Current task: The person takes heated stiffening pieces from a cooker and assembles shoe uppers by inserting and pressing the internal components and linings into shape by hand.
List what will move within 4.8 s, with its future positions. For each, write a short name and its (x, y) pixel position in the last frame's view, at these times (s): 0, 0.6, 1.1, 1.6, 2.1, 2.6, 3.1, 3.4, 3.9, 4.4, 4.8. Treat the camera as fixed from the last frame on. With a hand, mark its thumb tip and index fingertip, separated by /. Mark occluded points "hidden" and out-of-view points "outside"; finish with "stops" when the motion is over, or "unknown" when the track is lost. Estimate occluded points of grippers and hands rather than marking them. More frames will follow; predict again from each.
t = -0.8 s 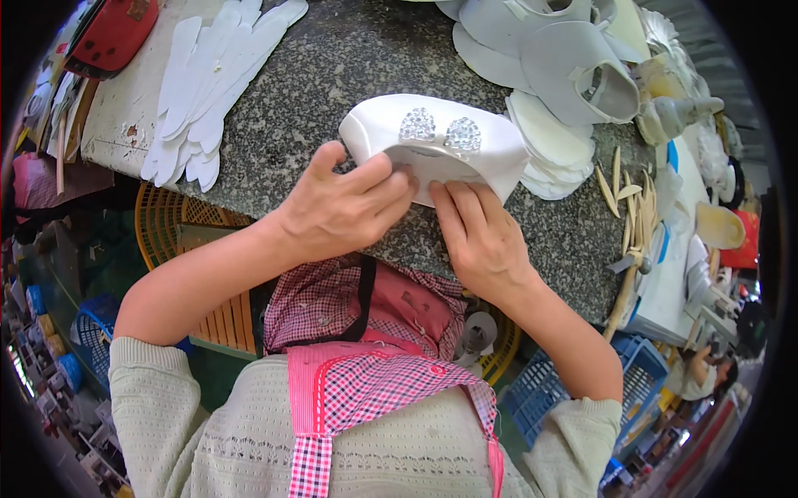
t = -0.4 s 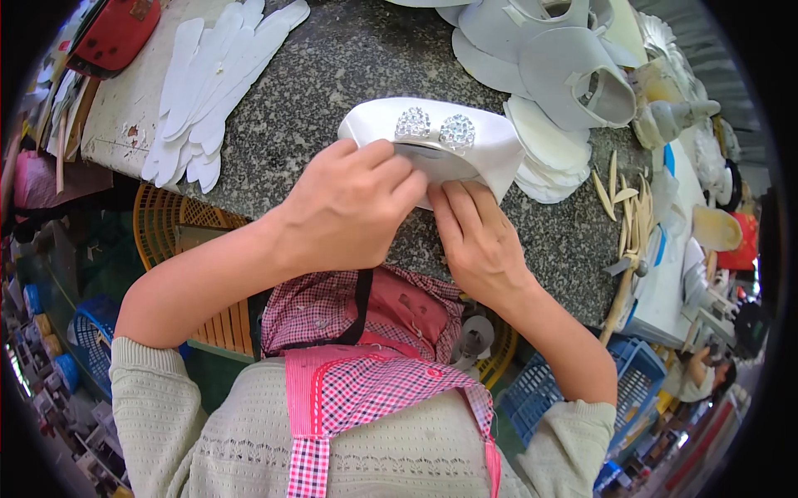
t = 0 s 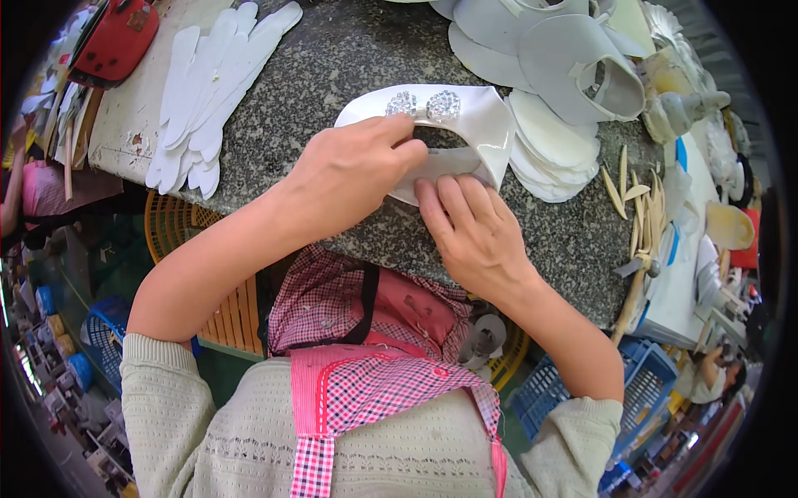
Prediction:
white shoe upper with rhinestone bow: (426, 137) (432, 135) (429, 127) (453, 139) (451, 142) (452, 139) (457, 139) (444, 144) (450, 155) (341, 108) (361, 133)
left hand: (385, 165)/(411, 149) (384, 162)/(401, 154) (389, 169)/(413, 152) (430, 202)/(440, 178) (428, 178)/(435, 173) (445, 164)/(441, 164) (414, 215)/(438, 197) (389, 209)/(423, 173) (402, 220)/(434, 200) (378, 215)/(418, 172) (341, 223)/(358, 166)
right hand: (441, 225)/(432, 184) (436, 228)/(425, 188) (433, 226)/(431, 201) (465, 235)/(461, 195) (457, 233)/(453, 198) (458, 234)/(454, 199) (455, 229)/(454, 193) (452, 239)/(462, 185) (535, 215)/(539, 153) (398, 200)/(385, 172) (422, 207)/(402, 164)

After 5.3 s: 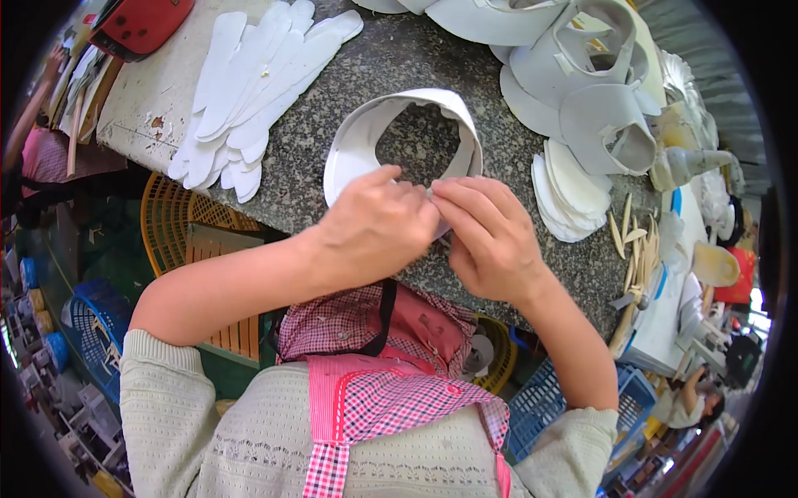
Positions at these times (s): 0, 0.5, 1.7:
left hand: (410, 226)/(418, 203) (402, 228)/(409, 208) (366, 235)/(372, 215)
right hand: (462, 232)/(450, 194) (435, 261)/(428, 242) (412, 260)/(409, 227)

